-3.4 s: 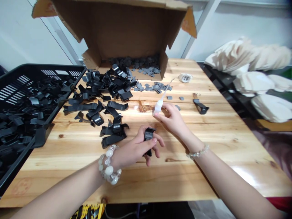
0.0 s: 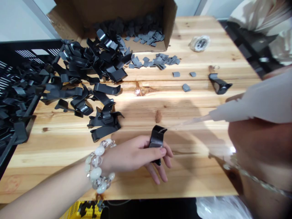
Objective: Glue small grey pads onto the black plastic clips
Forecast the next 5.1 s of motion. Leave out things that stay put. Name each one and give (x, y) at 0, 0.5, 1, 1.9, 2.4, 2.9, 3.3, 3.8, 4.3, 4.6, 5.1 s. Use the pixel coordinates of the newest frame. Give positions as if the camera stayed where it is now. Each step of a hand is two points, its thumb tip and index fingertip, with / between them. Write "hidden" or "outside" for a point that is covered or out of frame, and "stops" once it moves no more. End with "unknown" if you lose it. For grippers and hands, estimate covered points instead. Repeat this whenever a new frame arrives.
white glue bottle with long nozzle: hidden hidden (267, 59) (169, 126) (177, 117) (173, 123) (172, 118) (169, 117) (169, 117) (172, 109) (167, 115)
curved black plastic clip: (157, 144) (155, 143) (150, 133) (146, 135) (147, 134) (144, 138) (145, 139) (147, 142) (148, 142) (141, 134) (138, 136)
small grey pad: hidden hidden hidden hidden (151, 122) (149, 121) (150, 122) (148, 120) (146, 118) (145, 118) (142, 116)
left hand: (167, 151)/(173, 159) (165, 148)/(171, 155) (162, 137)/(165, 143) (164, 138)/(160, 143) (161, 133)/(158, 138) (154, 126)/(160, 137) (153, 125)/(161, 138) (155, 125)/(159, 141) (155, 124)/(153, 120) (150, 119)/(152, 113) (148, 115)/(150, 116)

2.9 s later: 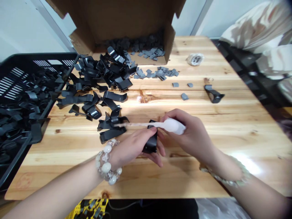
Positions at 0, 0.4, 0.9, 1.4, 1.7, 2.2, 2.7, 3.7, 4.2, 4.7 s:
white glue bottle with long nozzle: (173, 127) (173, 123) (170, 122) (170, 121) (172, 115) (168, 120) (176, 117) (197, 82) (165, 70) (175, 66)
curved black plastic clip: (151, 137) (152, 138) (153, 140) (154, 139) (150, 132) (150, 132) (151, 122) (236, 91) (227, 91) (227, 91)
curved black plastic clip: hidden hidden hidden hidden hidden hidden hidden hidden (130, 113) (148, 119)
small grey pad: (152, 125) (153, 126) (152, 124) (150, 123) (149, 122) (147, 121) (141, 113) hidden hidden hidden
left hand: (157, 129)/(163, 140) (157, 129)/(163, 141) (158, 129)/(161, 142) (158, 128)/(156, 124) (154, 123)/(155, 118) (152, 120)/(154, 121) (147, 114)/(147, 111) (127, 125)/(132, 118) (128, 114)/(131, 116) (142, 113)/(144, 113)
right hand: (163, 128)/(165, 125) (160, 127)/(163, 122) (158, 127)/(160, 124) (158, 128)/(160, 124) (159, 123)/(162, 120) (155, 129)/(161, 126) (159, 127)/(165, 122) (185, 87)/(187, 86) (163, 77)/(163, 74) (162, 74)/(163, 76)

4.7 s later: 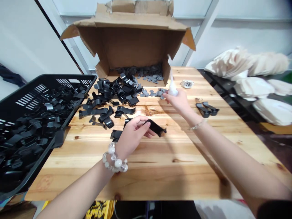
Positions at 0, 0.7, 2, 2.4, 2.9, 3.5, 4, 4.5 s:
white glue bottle with long nozzle: (173, 90) (174, 122) (171, 134) (170, 131) (181, 118) (206, 105) (217, 111) (215, 114)
curved black plastic clip: (156, 127) (149, 138) (153, 133) (156, 132) (153, 131) (153, 129) (155, 132) (156, 134)
small grey pad: (162, 97) (162, 132) (157, 136) (157, 135) (154, 131) (154, 130) (156, 132) (158, 134)
left hand: (152, 122)/(152, 123) (153, 125)/(153, 131) (158, 140)/(155, 124) (161, 138)/(159, 123) (157, 129)/(162, 127) (156, 128)/(161, 129) (158, 131)/(163, 133) (159, 132)/(164, 135)
right hand: (163, 95)/(164, 96) (161, 133)/(163, 129) (161, 138)/(159, 138) (161, 135)/(161, 133) (175, 116)/(176, 113) (198, 104)/(206, 104) (209, 108)/(213, 108) (202, 111)/(207, 107)

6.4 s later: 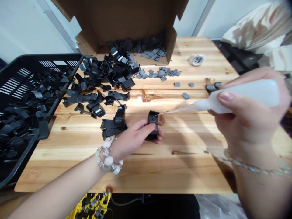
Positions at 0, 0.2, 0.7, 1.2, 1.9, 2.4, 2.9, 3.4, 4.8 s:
white glue bottle with long nozzle: (243, 97) (238, 99) (232, 102) (234, 102) (218, 84) (181, 107) (179, 112) (175, 115) (175, 113)
small grey pad: (154, 125) (154, 126) (154, 126) (154, 126) (150, 121) (151, 121) (157, 117) (156, 119) (156, 121)
left hand: (158, 123)/(162, 125) (157, 123)/(161, 127) (157, 124)/(161, 127) (156, 123)/(160, 127) (154, 118)/(158, 123) (157, 120)/(157, 121) (158, 124)/(160, 122) stops
right hand: (217, 93)/(227, 91) (213, 95)/(225, 91) (211, 93)/(221, 97) (227, 99)/(222, 98) (219, 81)/(223, 82) (164, 118)/(168, 115) (163, 117)/(165, 117) (162, 118)/(163, 118) (159, 121)/(163, 117)

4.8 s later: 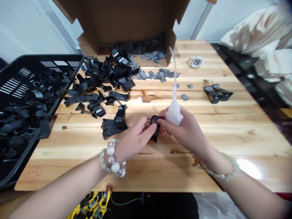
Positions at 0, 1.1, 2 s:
white glue bottle with long nozzle: (174, 113) (163, 120) (269, 81)
curved black plastic clip: (155, 128) (142, 120) (242, 89)
small grey pad: (156, 121) (140, 110) hidden
left hand: (159, 124)/(160, 122) (144, 110)/(146, 111) (157, 117)/(157, 125)
right hand: (158, 120)/(163, 117) (148, 132)/(151, 124) (246, 86)/(261, 88)

